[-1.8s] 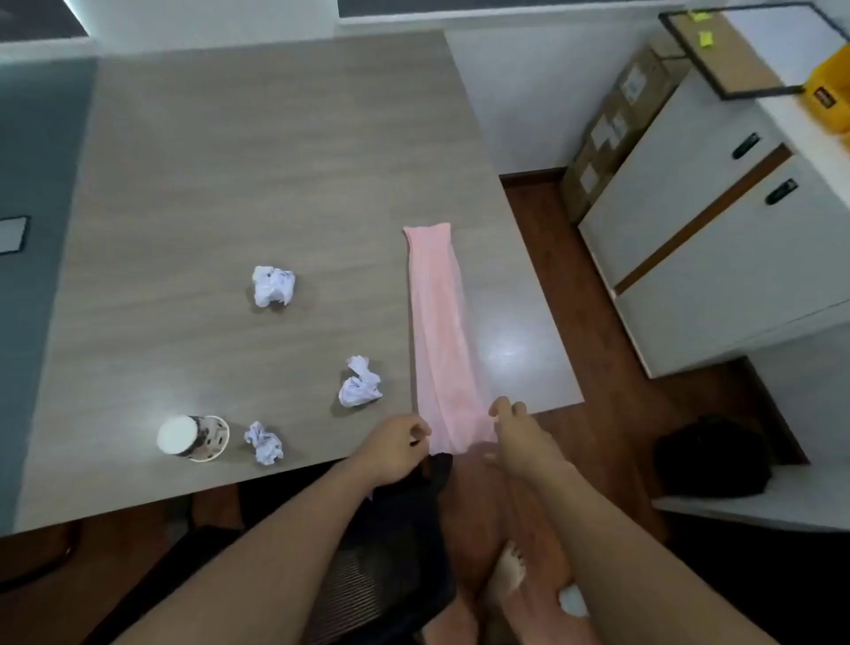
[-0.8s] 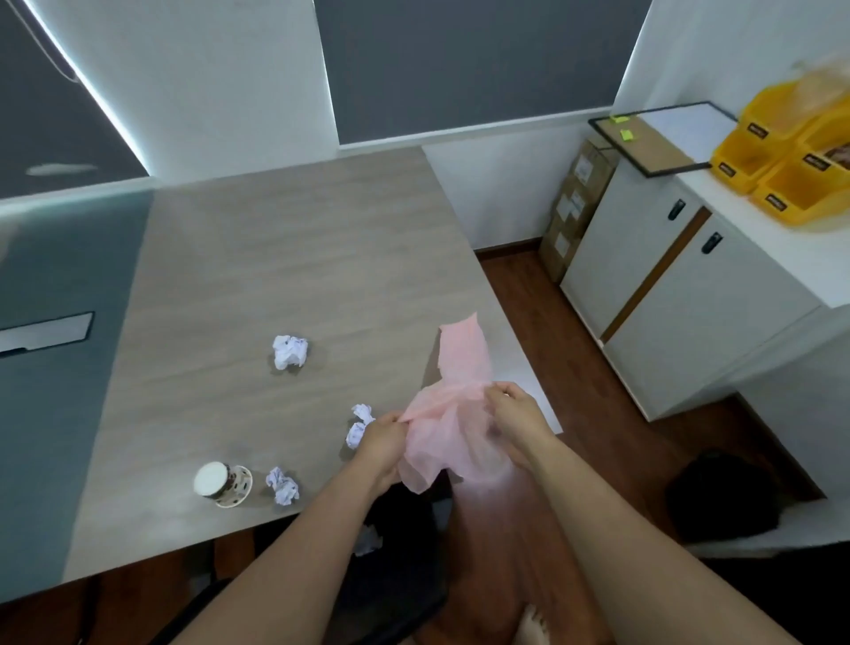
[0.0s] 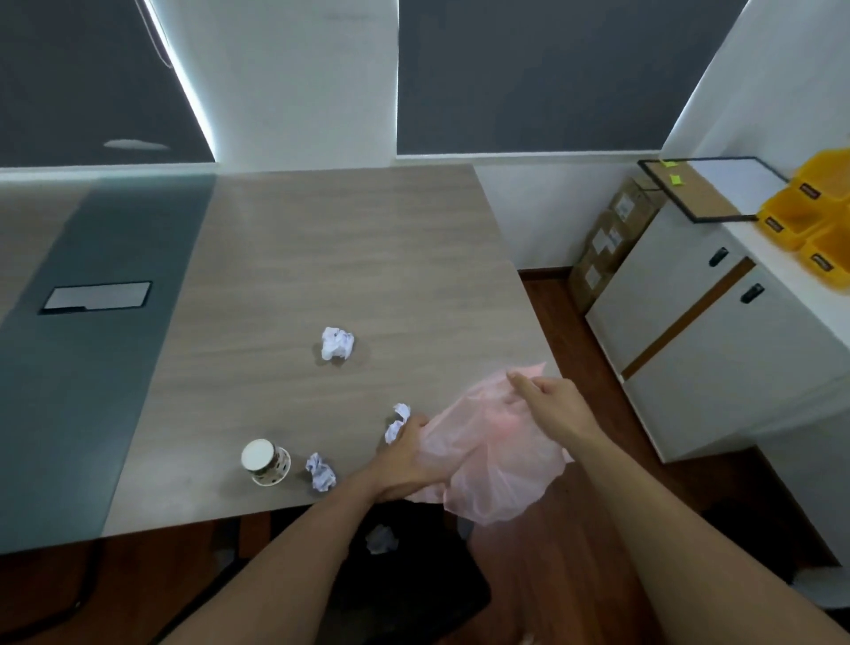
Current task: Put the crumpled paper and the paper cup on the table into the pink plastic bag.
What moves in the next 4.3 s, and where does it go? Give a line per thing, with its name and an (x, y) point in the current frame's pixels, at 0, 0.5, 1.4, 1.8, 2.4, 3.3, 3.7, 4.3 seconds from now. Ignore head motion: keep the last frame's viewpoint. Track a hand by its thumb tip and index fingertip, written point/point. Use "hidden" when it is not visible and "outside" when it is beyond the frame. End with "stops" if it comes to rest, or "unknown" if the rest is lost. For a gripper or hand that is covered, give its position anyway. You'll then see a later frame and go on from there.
pink plastic bag: (489, 447) (494, 459) (509, 406) (497, 385) (459, 372) (408, 425) (404, 410) (385, 402)
crumpled white paper: (397, 423) (397, 423) (414, 419) (440, 360) (444, 400) (390, 433) hidden hidden
crumpled white paper: (320, 472) (320, 472) (320, 472) (320, 472) (320, 472) (325, 445) (388, 420) (362, 433)
left hand: (446, 474)/(433, 433) (421, 425)/(420, 462) (434, 430)/(413, 414) (451, 368)/(430, 357) (461, 400)/(415, 390) (337, 450)/(325, 437) (402, 428)/(385, 411) (353, 420)/(345, 410)
right hand: (514, 369)/(521, 408) (512, 380)/(517, 410) (510, 341)/(511, 360) (497, 325)/(508, 352) (484, 294)/(484, 327) (440, 354)/(427, 387) (426, 337)/(400, 370) (414, 325)/(388, 356)

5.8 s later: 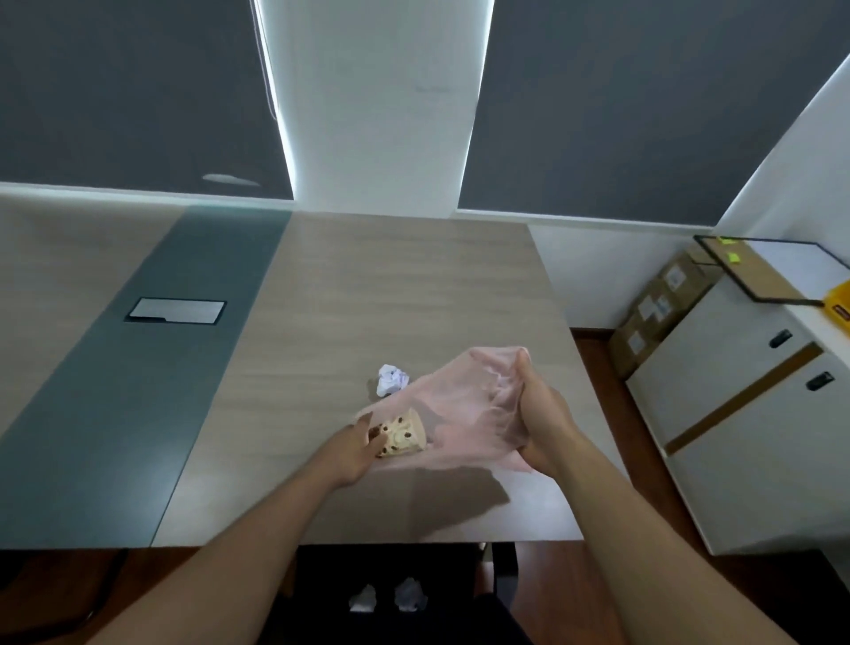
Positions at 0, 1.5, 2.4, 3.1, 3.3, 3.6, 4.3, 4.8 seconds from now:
pink plastic bag: (458, 412) (337, 450) (369, 449) (337, 393) (319, 370) (345, 366) (316, 315) (319, 391)
patterned paper cup: (401, 434) (312, 444) (337, 440) (316, 398) (311, 384) (317, 392) (273, 326) (277, 369)
crumpled white paper: (392, 380) (392, 380) (376, 354) (286, 394) (278, 378) (309, 373) hidden hidden
left hand: (384, 429)/(368, 411) (290, 388)/(279, 400) (376, 356)/(371, 343) (283, 373)/(272, 397) (272, 391)/(250, 374) (266, 340)/(273, 359) (215, 248)/(234, 278) (239, 341)/(240, 358)
right hand: (522, 350)/(480, 363) (401, 424)/(395, 442) (437, 404)/(419, 421) (360, 328)/(338, 346) (356, 309)/(340, 329) (375, 316)/(368, 336) (404, 287)/(383, 296) (397, 387)/(385, 390)

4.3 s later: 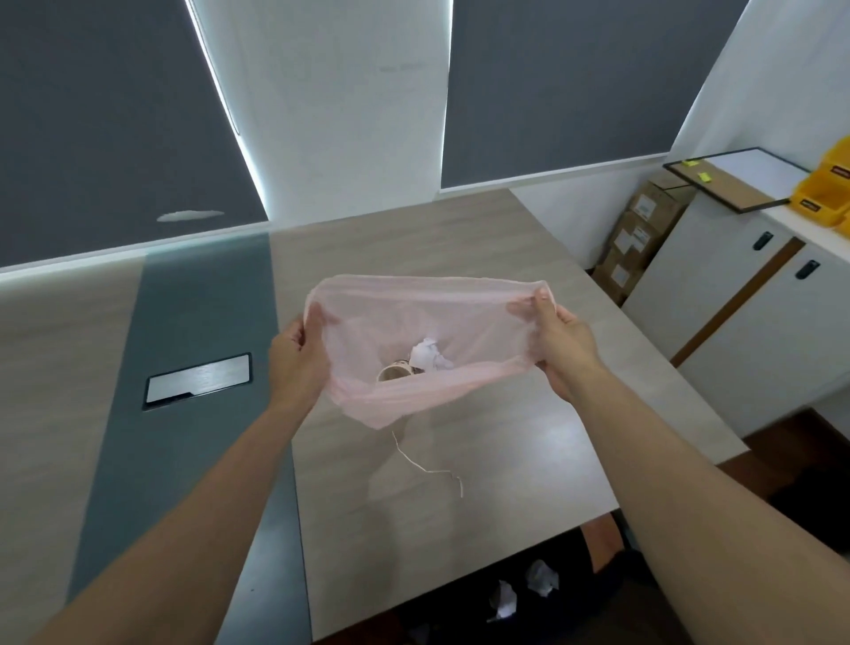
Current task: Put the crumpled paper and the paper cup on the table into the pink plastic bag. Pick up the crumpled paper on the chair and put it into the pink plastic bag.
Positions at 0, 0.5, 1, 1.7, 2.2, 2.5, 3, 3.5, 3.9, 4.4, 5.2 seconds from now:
pink plastic bag: (425, 346) (439, 421) (419, 467) (419, 467) (419, 467) (419, 467) (419, 467) (419, 467) (419, 467) (429, 462) (654, 629)
patterned paper cup: (394, 372) (395, 415) hidden hidden hidden hidden hidden hidden hidden hidden outside
black mesh office chair: (551, 605) (551, 605) (551, 605) (552, 615) (574, 644) outside outside outside stops
left hand: (314, 307)/(332, 333) (350, 398)/(357, 416) (396, 535)/(355, 515) outside outside outside outside outside (429, 536)/(412, 442) (396, 449)/(386, 468) (606, 493)/(566, 533)
right hand: (543, 293)/(514, 308) (543, 395)/(528, 401) (585, 520)/(582, 510) outside outside outside outside outside (547, 601)/(564, 563) (493, 495)/(491, 502) outside

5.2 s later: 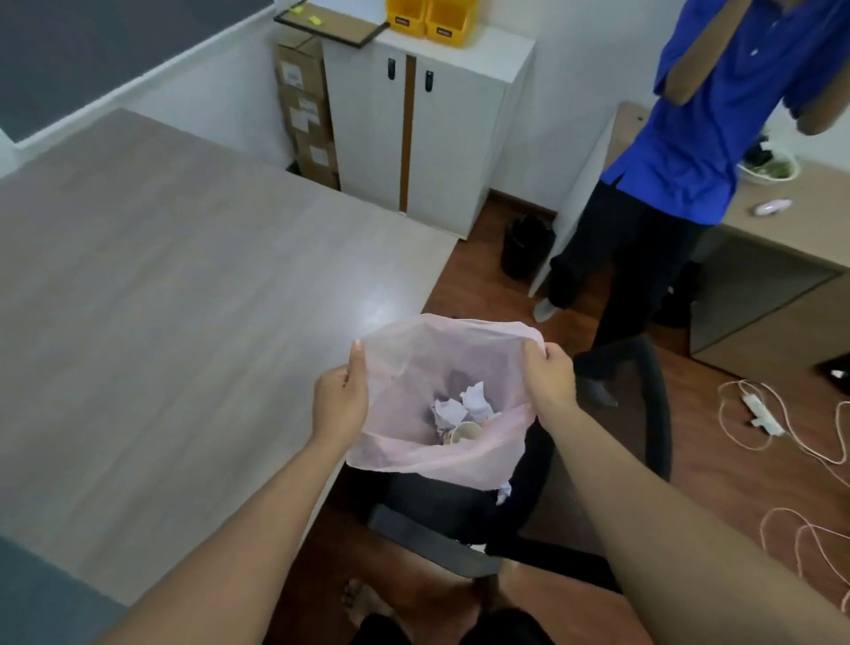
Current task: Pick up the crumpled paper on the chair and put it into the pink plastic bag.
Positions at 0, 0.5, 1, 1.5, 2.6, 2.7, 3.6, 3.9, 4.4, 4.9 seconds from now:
pink plastic bag: (442, 402) (433, 428) (430, 430) (427, 434) (431, 424) (432, 424) (436, 434) (449, 430) (408, 416) (238, 337)
patterned paper cup: (464, 434) (419, 458) (394, 459) (390, 462) hidden hidden (406, 454) (422, 465) (368, 437) (313, 408)
crumpled white paper: hidden hidden (500, 429) (493, 433) (430, 428) (429, 427) (435, 430) (461, 440) (424, 449) hidden
crumpled white paper: (503, 492) (503, 492) (503, 492) (503, 492) hidden hidden (493, 428) (491, 406) hidden hidden
left hand: (357, 342)/(352, 395) (382, 380)/(390, 401) (392, 404)/(405, 428) (393, 405)/(404, 436) (402, 394)/(412, 432) (403, 394)/(410, 431) (393, 396)/(401, 440) (400, 393)/(416, 434) (308, 330)/(304, 386) (16, 295)/(93, 337)
right hand: (532, 346)/(522, 358) (484, 405)/(482, 402) (490, 447)/(491, 420) (496, 441)/(489, 428) (452, 433)/(460, 434) (468, 436)/(476, 438) (495, 418)/(500, 418) (501, 391)/(501, 390) (470, 410)/(493, 398) (334, 261)/(327, 275)

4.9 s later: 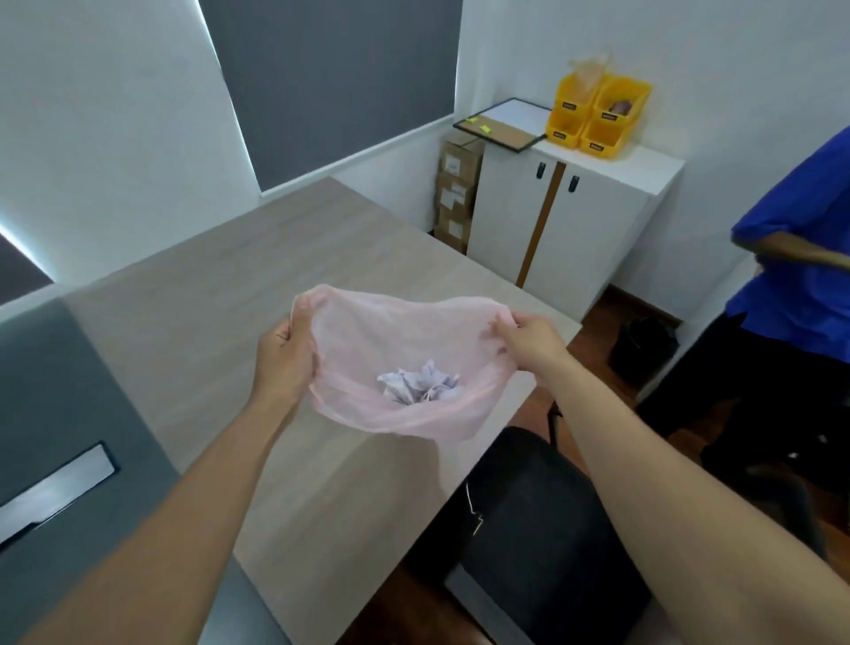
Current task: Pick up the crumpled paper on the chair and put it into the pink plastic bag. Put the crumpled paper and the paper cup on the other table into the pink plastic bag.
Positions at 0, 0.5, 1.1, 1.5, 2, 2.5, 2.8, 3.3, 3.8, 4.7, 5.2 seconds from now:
pink plastic bag: (412, 364) (358, 414) (376, 450) (376, 450) (376, 450) (376, 450) (376, 450) (376, 450) (376, 450) (376, 450) (368, 449)
patterned paper cup: (428, 444) (389, 405) (402, 420) (402, 420) (402, 420) (402, 420) (402, 420) (402, 420) (402, 420) hidden hidden
black mesh office chair: (584, 545) (584, 545) (584, 545) (584, 545) (584, 545) (607, 560) (601, 549) (589, 517) (574, 493) (559, 489) (559, 489)
left hand: (304, 299)/(326, 338) (260, 387)/(273, 413) (317, 424)/(308, 393) (505, 502)/(506, 471) (791, 642)/(740, 606) outside outside (646, 588)/(623, 581) (562, 550)/(546, 549) (406, 512)/(418, 517) (354, 503)/(361, 496)
right hand: (499, 322)/(488, 332) (442, 371)/(430, 364) (471, 401)/(476, 382) (616, 445)/(602, 427) (758, 556)/(761, 560) (768, 574)/(766, 582) (733, 559)/(735, 566) (664, 510)/(665, 515) (592, 480)/(602, 489) (521, 427)/(532, 448) (434, 408)/(440, 371)

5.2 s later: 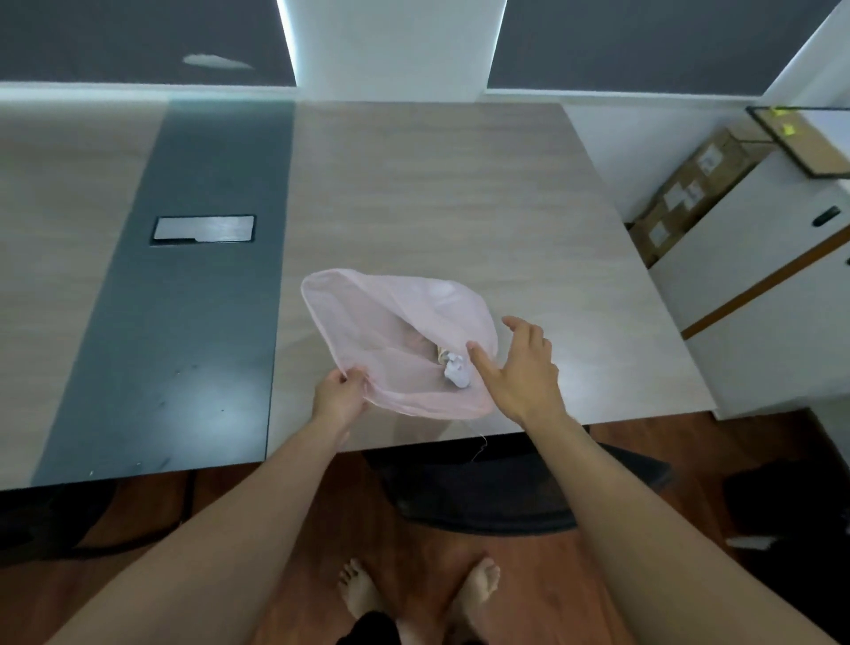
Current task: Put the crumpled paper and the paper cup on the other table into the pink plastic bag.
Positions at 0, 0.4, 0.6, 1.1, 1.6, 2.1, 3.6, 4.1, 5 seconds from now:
pink plastic bag: (401, 343) (389, 356) (360, 362) (172, 448) outside outside outside outside outside
patterned paper cup: hidden hidden (400, 377) hidden hidden hidden outside outside outside
left hand: (362, 372)/(370, 373) (337, 369)/(347, 381) (282, 385)/(303, 392) outside/(63, 527) outside outside outside outside outside
right hand: (472, 344)/(506, 322) (419, 345)/(424, 335) (395, 316)/(391, 325) (199, 323)/(213, 351) outside outside outside outside outside

